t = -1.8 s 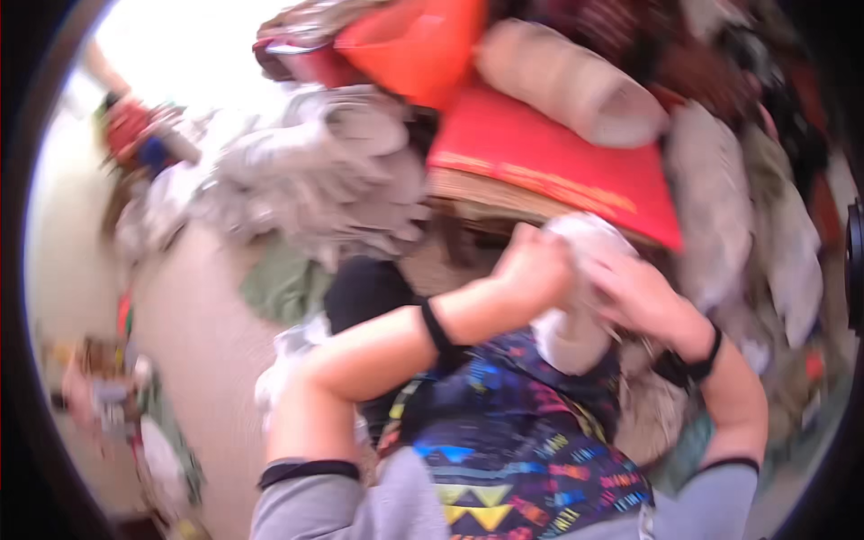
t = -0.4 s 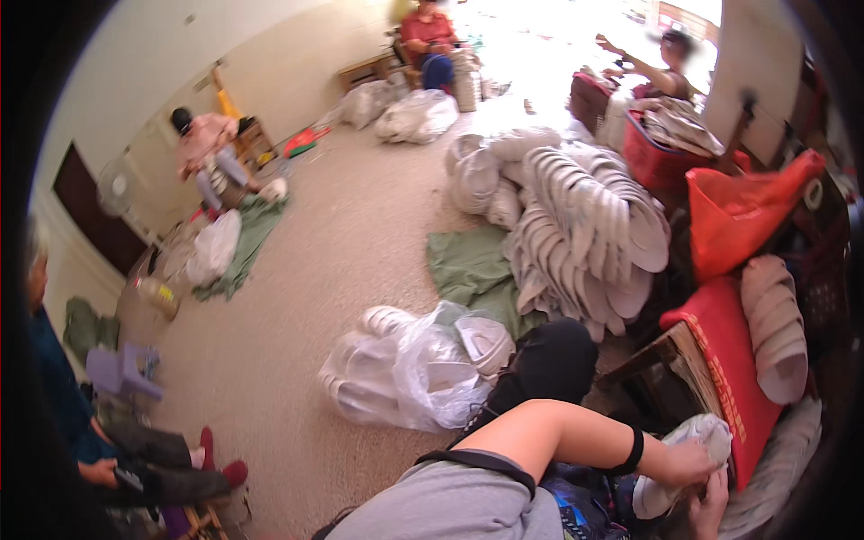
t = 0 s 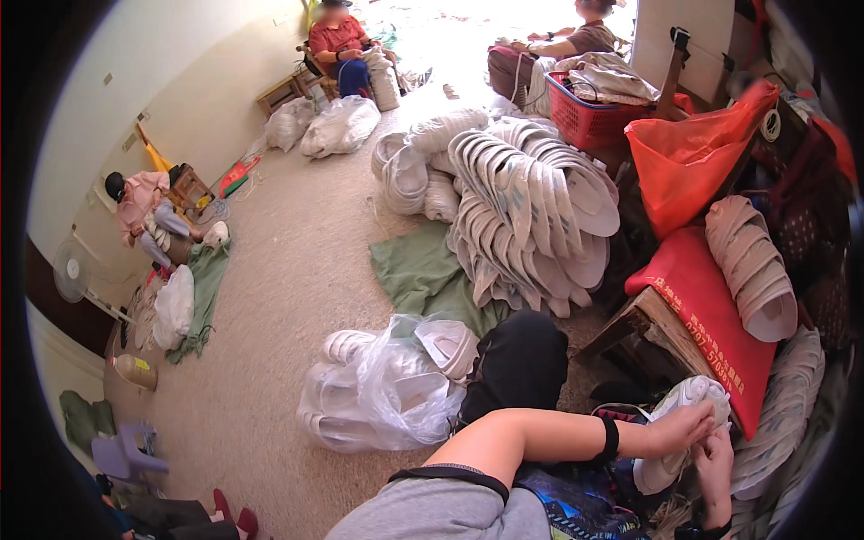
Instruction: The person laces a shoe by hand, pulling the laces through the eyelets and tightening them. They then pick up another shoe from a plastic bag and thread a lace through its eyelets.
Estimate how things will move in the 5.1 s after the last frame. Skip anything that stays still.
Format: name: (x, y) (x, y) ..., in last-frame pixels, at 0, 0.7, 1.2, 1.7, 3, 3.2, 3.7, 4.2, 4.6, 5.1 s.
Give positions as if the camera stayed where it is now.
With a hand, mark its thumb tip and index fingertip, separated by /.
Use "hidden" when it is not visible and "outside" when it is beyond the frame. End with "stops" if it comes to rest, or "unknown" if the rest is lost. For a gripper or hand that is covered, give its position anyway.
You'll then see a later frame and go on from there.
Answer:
white sneaker upper: (679, 435) (678, 434) (675, 436) (680, 434) (684, 434) (687, 435) (695, 437) (684, 437) (740, 447) (720, 451)
white shoelace: hidden (692, 431) (693, 434) (696, 431) (676, 425) (674, 428) (735, 415) (695, 423) (738, 447) (720, 433)
left hand: (710, 420)/(704, 419) (704, 416)/(700, 415) (703, 419)/(698, 418) (707, 417)/(701, 417) (679, 408)/(684, 393) (679, 395)/(684, 389) (704, 413)/(706, 425) (729, 362)/(740, 344) (765, 355)/(779, 333) (735, 377)/(774, 337)
right hand: (696, 449)/(699, 446) (689, 452)/(693, 451) (691, 449)/(695, 451) (692, 448)/(694, 453) (687, 427)/(692, 422) (701, 422)/(707, 417) (816, 363)/(816, 352) (679, 443)/(682, 443) (809, 397)/(804, 376) (765, 379)/(747, 370)

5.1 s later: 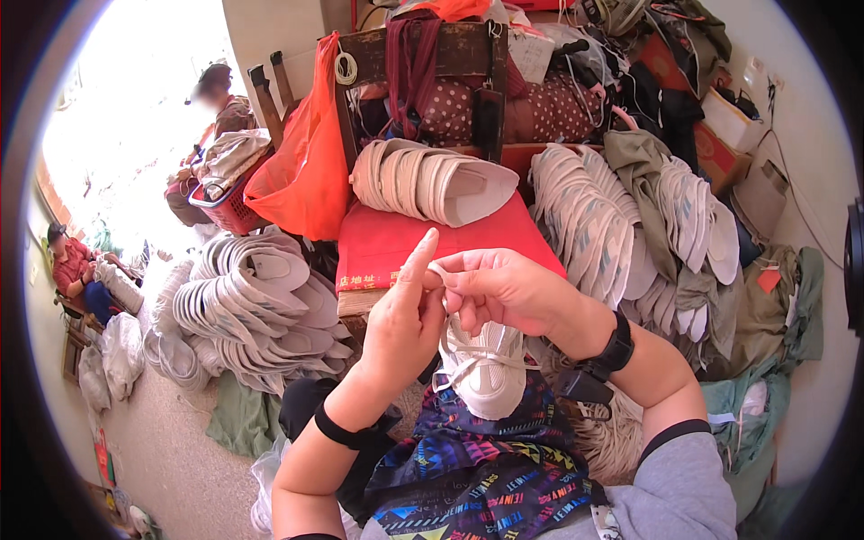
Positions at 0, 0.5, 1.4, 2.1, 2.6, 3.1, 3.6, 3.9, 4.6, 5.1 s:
white shoelace: (466, 344) (465, 346) (518, 334) (493, 305) (492, 307) (490, 308) (491, 308) (496, 306) (464, 341) (476, 343)
left hand: (434, 292)/(423, 234) (438, 316)/(417, 253) (507, 356)/(520, 373) (474, 270)/(502, 285) (468, 272)/(495, 286) (465, 278)/(490, 293) (466, 279)/(488, 295) (472, 283)/(494, 298) (435, 238)/(480, 250) (308, 280)/(319, 277)
right hand: (452, 269)/(433, 279) (456, 271)/(448, 280) outside (476, 360)/(480, 354) (480, 362)/(476, 348) (475, 365)/(473, 353) (483, 362)/(476, 347) (484, 356)/(479, 347) (471, 408)/(462, 393) (539, 253)/(523, 246)

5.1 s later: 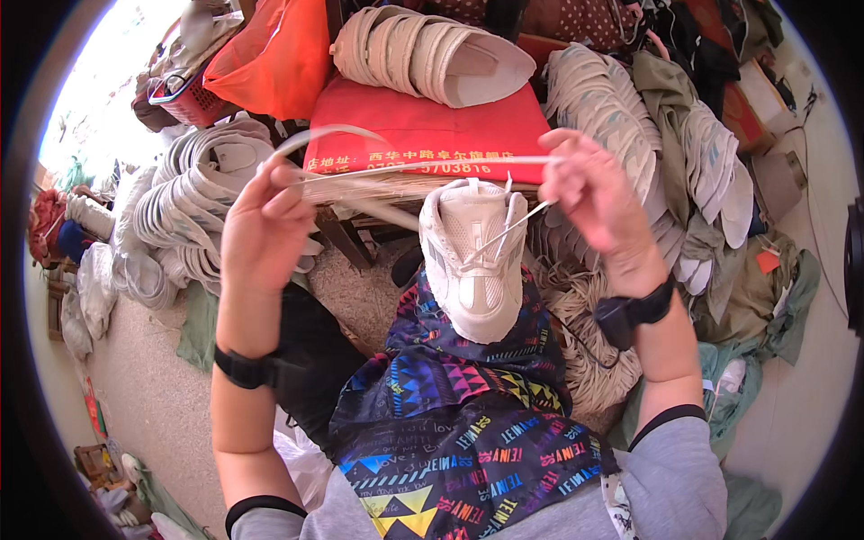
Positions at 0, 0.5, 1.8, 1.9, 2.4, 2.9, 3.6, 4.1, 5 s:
white shoelace: (475, 251) (473, 260) (476, 266) (473, 264) (472, 265) (456, 259) (460, 262) (457, 266) (476, 260)
left hand: (264, 163)/(278, 158) (148, 275)/(148, 272) (441, 272)/(434, 261) (441, 280)/(434, 270) (440, 280)/(432, 277) (194, 245)/(200, 241) (154, 283)/(152, 271) (438, 259)/(438, 256) (438, 260)/(450, 240)
right hand: (567, 150)/(546, 139) (751, 216)/(750, 207) (506, 258)/(516, 263) (505, 260)/(514, 262) (512, 260)/(502, 242) (494, 254)/(499, 253) (490, 192)/(479, 205) (472, 268)/(469, 261) (500, 211)/(477, 207)

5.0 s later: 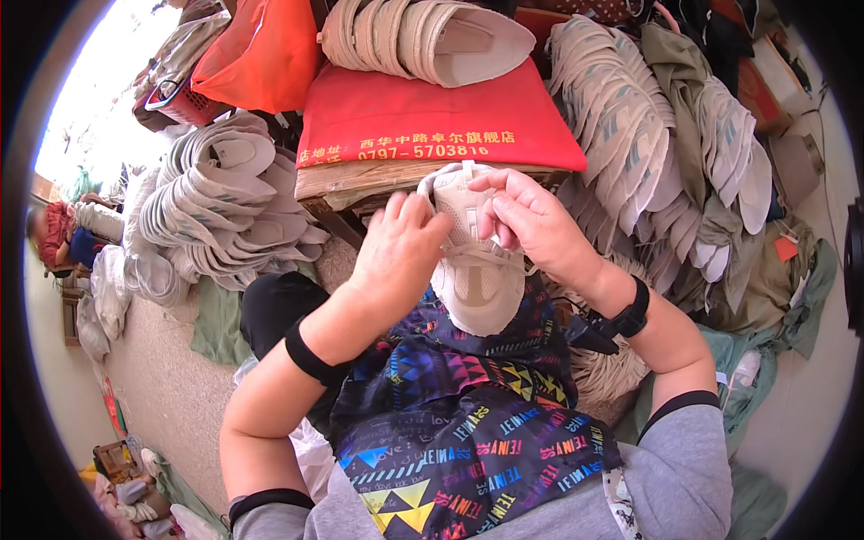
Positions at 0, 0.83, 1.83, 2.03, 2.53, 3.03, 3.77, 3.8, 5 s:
white sneaker upper: (474, 250) (471, 251) (461, 242) (455, 269) (478, 258) (475, 284) (472, 249) stops
white shoelace: (473, 248) (463, 242) (564, 261) (462, 246) (489, 233) (476, 236) (462, 238) (461, 238) (448, 249)
left hand: (435, 248)/(445, 227) (457, 225)/(452, 227) (557, 273)/(546, 316) (434, 138)/(457, 227) (449, 121)/(464, 217) outside/(522, 163) (442, 251)/(441, 239) (443, 253)/(443, 239) (384, 47)/(416, 170)
right hand: (495, 196)/(472, 192) (484, 214)/(472, 221) unknown

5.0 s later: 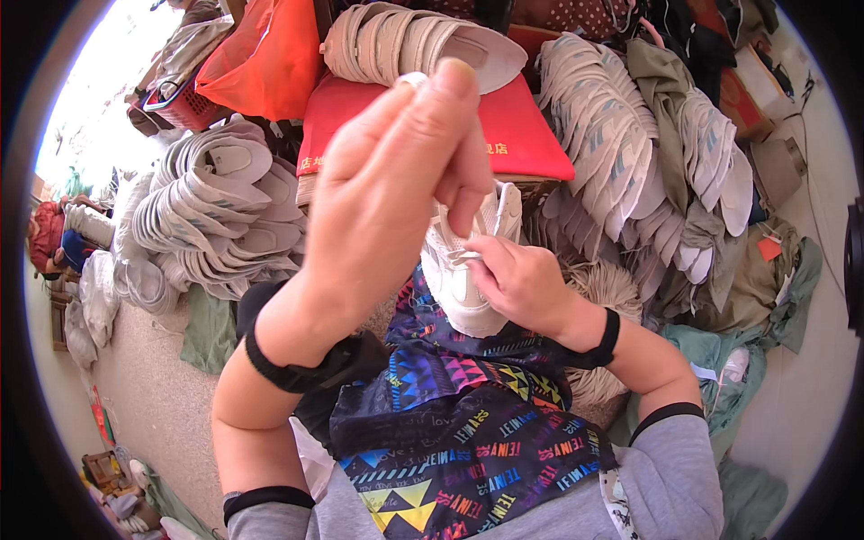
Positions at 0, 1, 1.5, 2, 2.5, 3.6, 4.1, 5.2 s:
white shoelace: (456, 247) (451, 232) (451, 233) (472, 237) (470, 244) stops
left hand: (428, 59)/(446, 167) (428, 8)/(426, 124) (276, 93)/(313, 96) (192, 223)/(189, 231) (193, 211)/(208, 204) (456, 268)/(452, 259) (452, 271)/(445, 267) (458, 260)/(453, 247)
right hand: (476, 274)/(472, 252) (455, 273)/(455, 261) (478, 200)/(457, 189) (632, 154)/(622, 143) (628, 172)/(620, 166) (503, 236)/(506, 234) (491, 267)/(497, 256) (496, 271)/(493, 252)

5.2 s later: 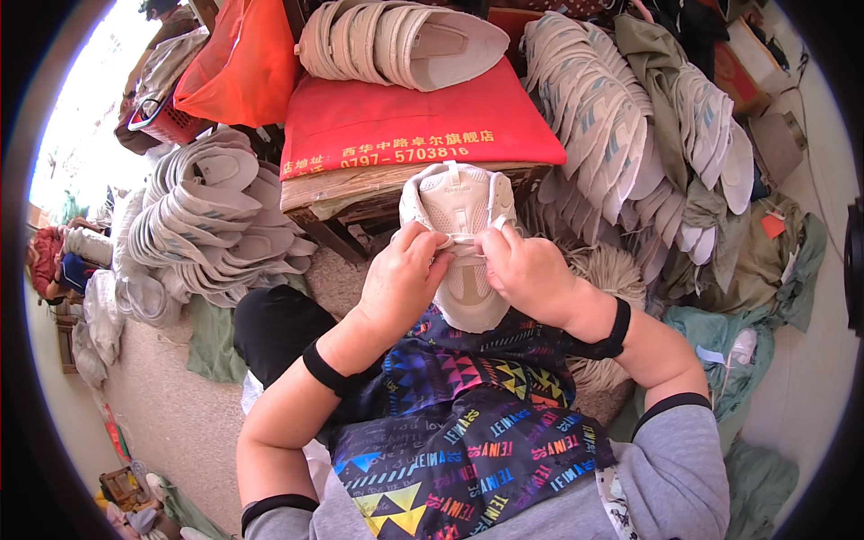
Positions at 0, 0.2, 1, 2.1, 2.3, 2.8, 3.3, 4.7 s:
white shoelace: (462, 240) (465, 240) (457, 240) (459, 247) (460, 249) (446, 249) (455, 244) (444, 262)
left hand: (447, 256)/(441, 242) (443, 253)/(436, 242) (200, 214)/(211, 209) (419, 260)/(409, 236) (424, 263)/(418, 251) (329, 233)/(355, 228) (327, 233)/(351, 229) (432, 246)/(439, 278)
right hand: (489, 264)/(484, 245) (491, 248)/(491, 224) (700, 105)/(687, 91) (542, 204)/(534, 201) (500, 231)/(499, 235) (493, 246)/(489, 235) (497, 228)/(488, 218) (445, 234)/(435, 228)

